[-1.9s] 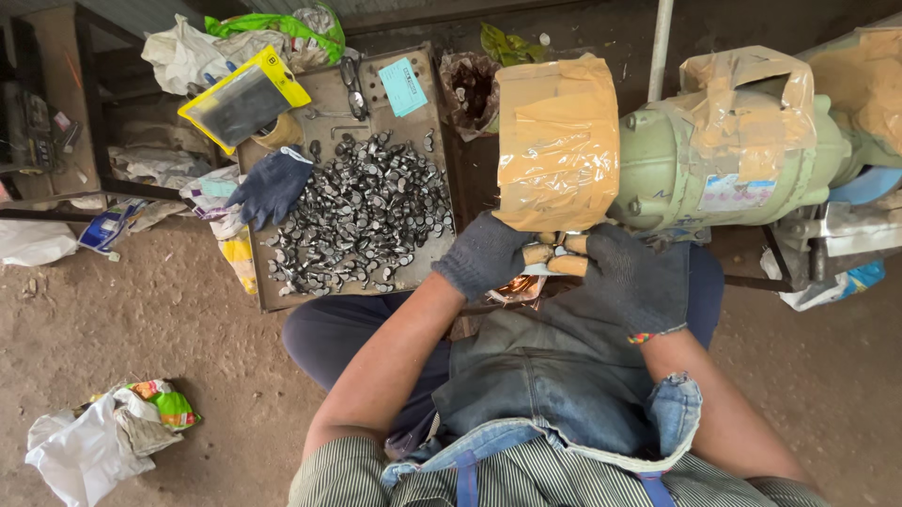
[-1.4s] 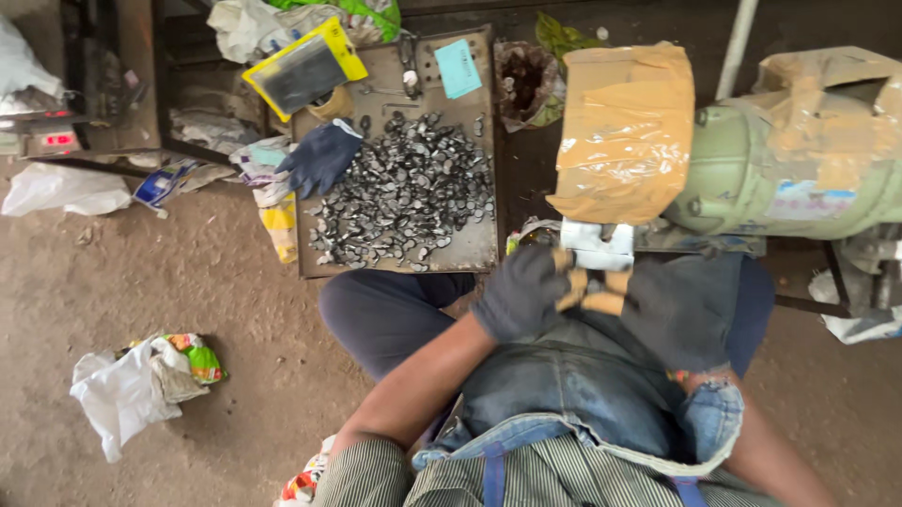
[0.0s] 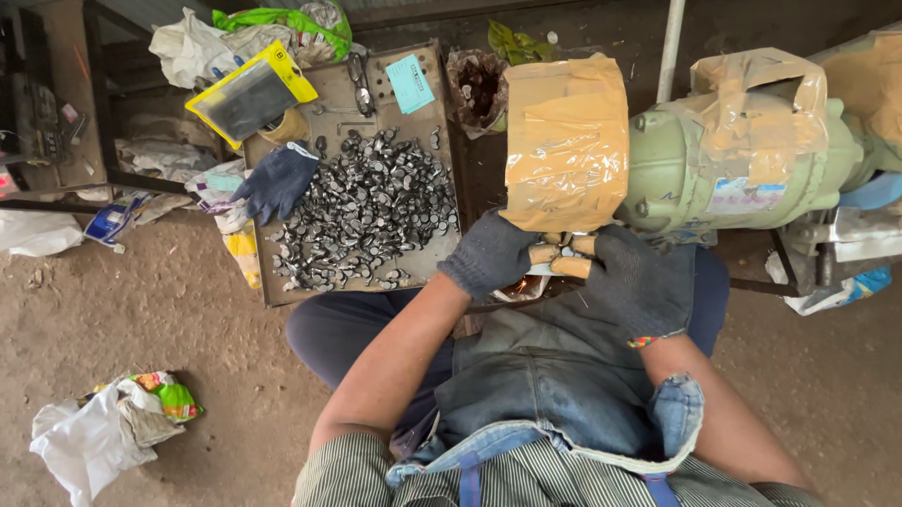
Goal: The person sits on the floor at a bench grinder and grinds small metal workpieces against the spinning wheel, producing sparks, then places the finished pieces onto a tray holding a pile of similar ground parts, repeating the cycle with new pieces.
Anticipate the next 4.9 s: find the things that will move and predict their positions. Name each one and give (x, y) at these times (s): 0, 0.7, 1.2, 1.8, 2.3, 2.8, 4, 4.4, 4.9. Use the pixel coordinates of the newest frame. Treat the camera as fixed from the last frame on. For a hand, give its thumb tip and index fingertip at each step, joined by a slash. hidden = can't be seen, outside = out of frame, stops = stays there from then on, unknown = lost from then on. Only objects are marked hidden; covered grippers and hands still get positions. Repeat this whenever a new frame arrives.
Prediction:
small metal workpiece: hidden hidden hidden (562, 259) (564, 255) (555, 247) (551, 289) (563, 251) (558, 247)
left hand: (547, 251)/(548, 235) (506, 314)/(510, 296) (460, 274)/(460, 247) (545, 264)/(534, 249) (550, 260)/(542, 231) (527, 248)/(539, 236) (543, 303)/(542, 254) (549, 253)/(548, 222) (534, 249)/(543, 235)
right hand: (568, 273)/(559, 255) (544, 325)/(556, 310) (532, 328)/(537, 294) (563, 280)/(576, 256) (563, 278)/(571, 255) (561, 257)/(568, 236) (556, 314)/(561, 288) (560, 270)/(573, 247) (561, 269)/(564, 240)

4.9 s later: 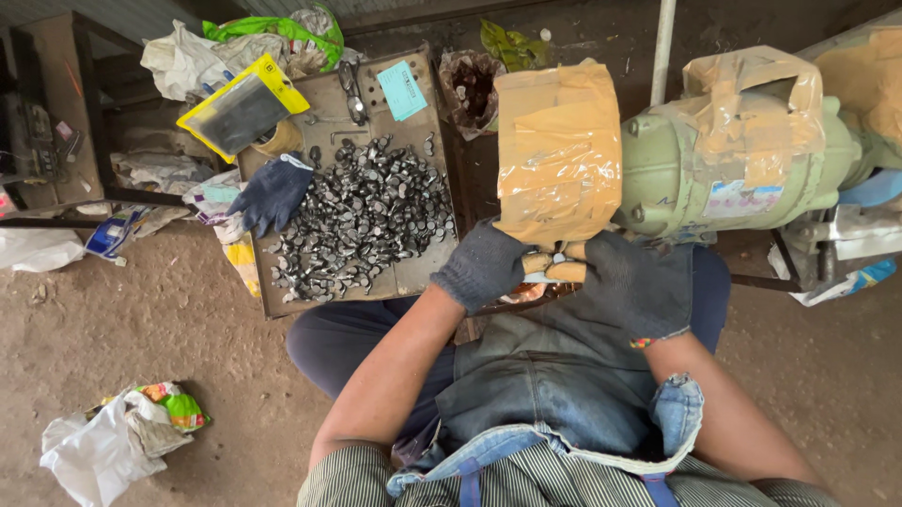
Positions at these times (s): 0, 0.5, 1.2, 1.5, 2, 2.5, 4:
small metal workpiece: (558, 256) (532, 306) hidden hidden hidden hidden hidden
small metal workpiece: hidden hidden hidden (547, 311) (560, 258) (551, 278) (558, 257)
left hand: (534, 258)/(543, 244) (509, 316)/(508, 301) (428, 272)/(422, 266) (535, 319)/(530, 295) (538, 261)/(543, 245) (532, 303)/(535, 278) (543, 268)/(539, 252)
right hand: (562, 280)/(564, 250) (546, 330)/(552, 309) (525, 347)/(535, 314) (546, 338)/(552, 304) (562, 282)/(558, 267) (550, 304)/(563, 284) (586, 265)/(576, 251)

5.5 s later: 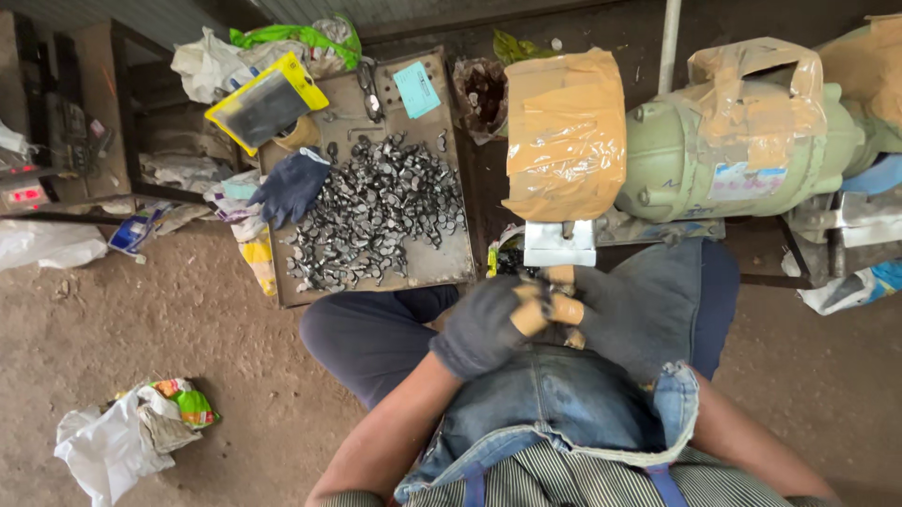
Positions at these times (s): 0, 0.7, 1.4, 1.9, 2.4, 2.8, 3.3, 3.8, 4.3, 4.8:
small metal workpiece: (547, 296) (568, 235) (565, 231) (552, 281) hidden hidden hidden hidden hidden hidden
small metal workpiece: hidden hidden hidden hidden hidden (523, 286) (567, 240) (566, 232) (560, 242) hidden
small metal workpiece: hidden hidden hidden hidden hidden (448, 258) (448, 258) (448, 258) (448, 258) (475, 268)
left hand: (533, 316)/(547, 301) (556, 244)/(556, 218) (539, 234)/(554, 219) (537, 298)/(537, 280) (434, 237)/(422, 223) (526, 301)/(524, 263) (543, 251)/(543, 235) (550, 235)/(549, 211) (537, 262)/(545, 241) (455, 274)/(457, 252)
right hand: (554, 304)/(545, 293) (567, 248)/(581, 230) (568, 259)/(565, 236) (557, 295)/(564, 281) (547, 314)/(559, 297) (534, 323)/(530, 289) (566, 265)/(582, 234) (567, 251)/(575, 232) (558, 263)/(571, 242) (554, 307)/(558, 292)

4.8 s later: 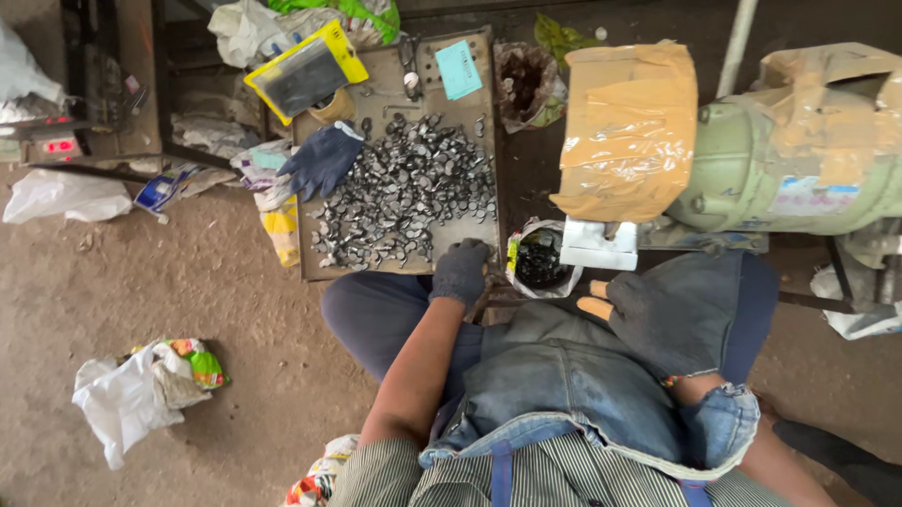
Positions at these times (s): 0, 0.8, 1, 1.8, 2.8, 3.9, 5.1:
small metal workpiece: (511, 265) (569, 293) (608, 283) (607, 235) hidden hidden hidden
left hand: (485, 268)/(489, 245) (549, 289)/(556, 269) (592, 310)/(605, 277) (571, 238)/(584, 217) (456, 258)/(434, 240) (574, 258)/(565, 229) (451, 231)/(456, 212)
right hand: (590, 313)/(595, 298) (597, 315)/(576, 294) (610, 304)/(593, 289) (617, 244)/(620, 220) (583, 331)/(587, 312) (599, 273)/(609, 252) (553, 298)/(566, 280)

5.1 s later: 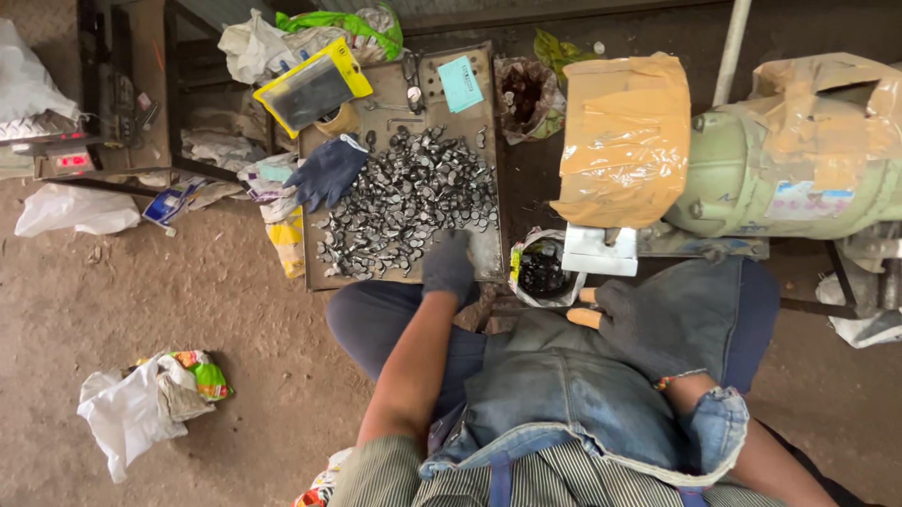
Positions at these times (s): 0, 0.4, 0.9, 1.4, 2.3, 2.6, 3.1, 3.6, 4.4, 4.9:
small metal workpiece: hidden (579, 291) (623, 245) (608, 245) hidden hidden hidden hidden hidden hidden
small metal workpiece: hidden hidden hidden hidden hidden (616, 278) (618, 245) (581, 297) hidden hidden
small metal workpiece: hidden hidden hidden hidden hidden hidden (465, 232) (465, 232) (612, 273) (623, 243)
left hand: (466, 250)/(470, 232) (556, 304)/(555, 292) (607, 247)/(609, 224) (583, 262)/(587, 242) (490, 231)/(498, 222) (592, 294)/(603, 269) (595, 252)/(594, 237) (548, 299)/(566, 279) (593, 273)/(575, 260) (603, 249)/(604, 228)
right hand: (572, 318)/(584, 299) (597, 328)/(594, 300) (624, 260)/(631, 243) (608, 268)/(620, 248) (584, 322)/(586, 307) (614, 292)/(619, 275) (624, 256)/(616, 232) (596, 320)/(603, 301) (614, 312)/(629, 278) (628, 266)/(636, 242)

